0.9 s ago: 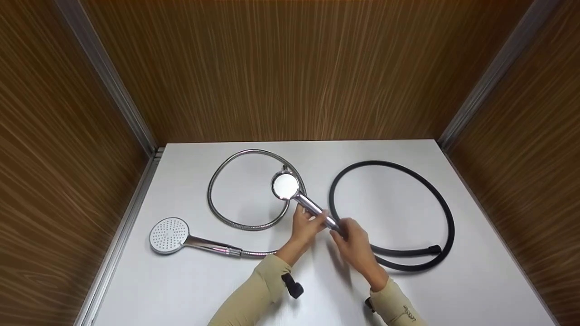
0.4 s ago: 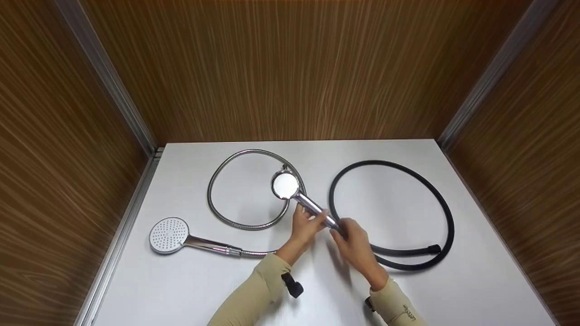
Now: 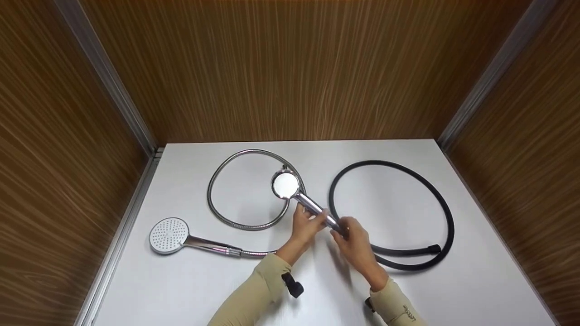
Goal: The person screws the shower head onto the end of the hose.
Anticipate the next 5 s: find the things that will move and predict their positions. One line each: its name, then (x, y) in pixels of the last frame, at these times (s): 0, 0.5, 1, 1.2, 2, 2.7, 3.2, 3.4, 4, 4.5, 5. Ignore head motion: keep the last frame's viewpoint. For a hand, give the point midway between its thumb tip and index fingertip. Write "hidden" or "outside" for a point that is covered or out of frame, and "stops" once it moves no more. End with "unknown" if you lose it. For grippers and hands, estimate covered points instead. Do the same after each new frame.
small chrome shower head: (300, 197) (300, 197) (300, 198) (300, 198) (301, 197) (301, 196) (303, 196) (304, 197) (316, 189) (319, 192) (318, 194)

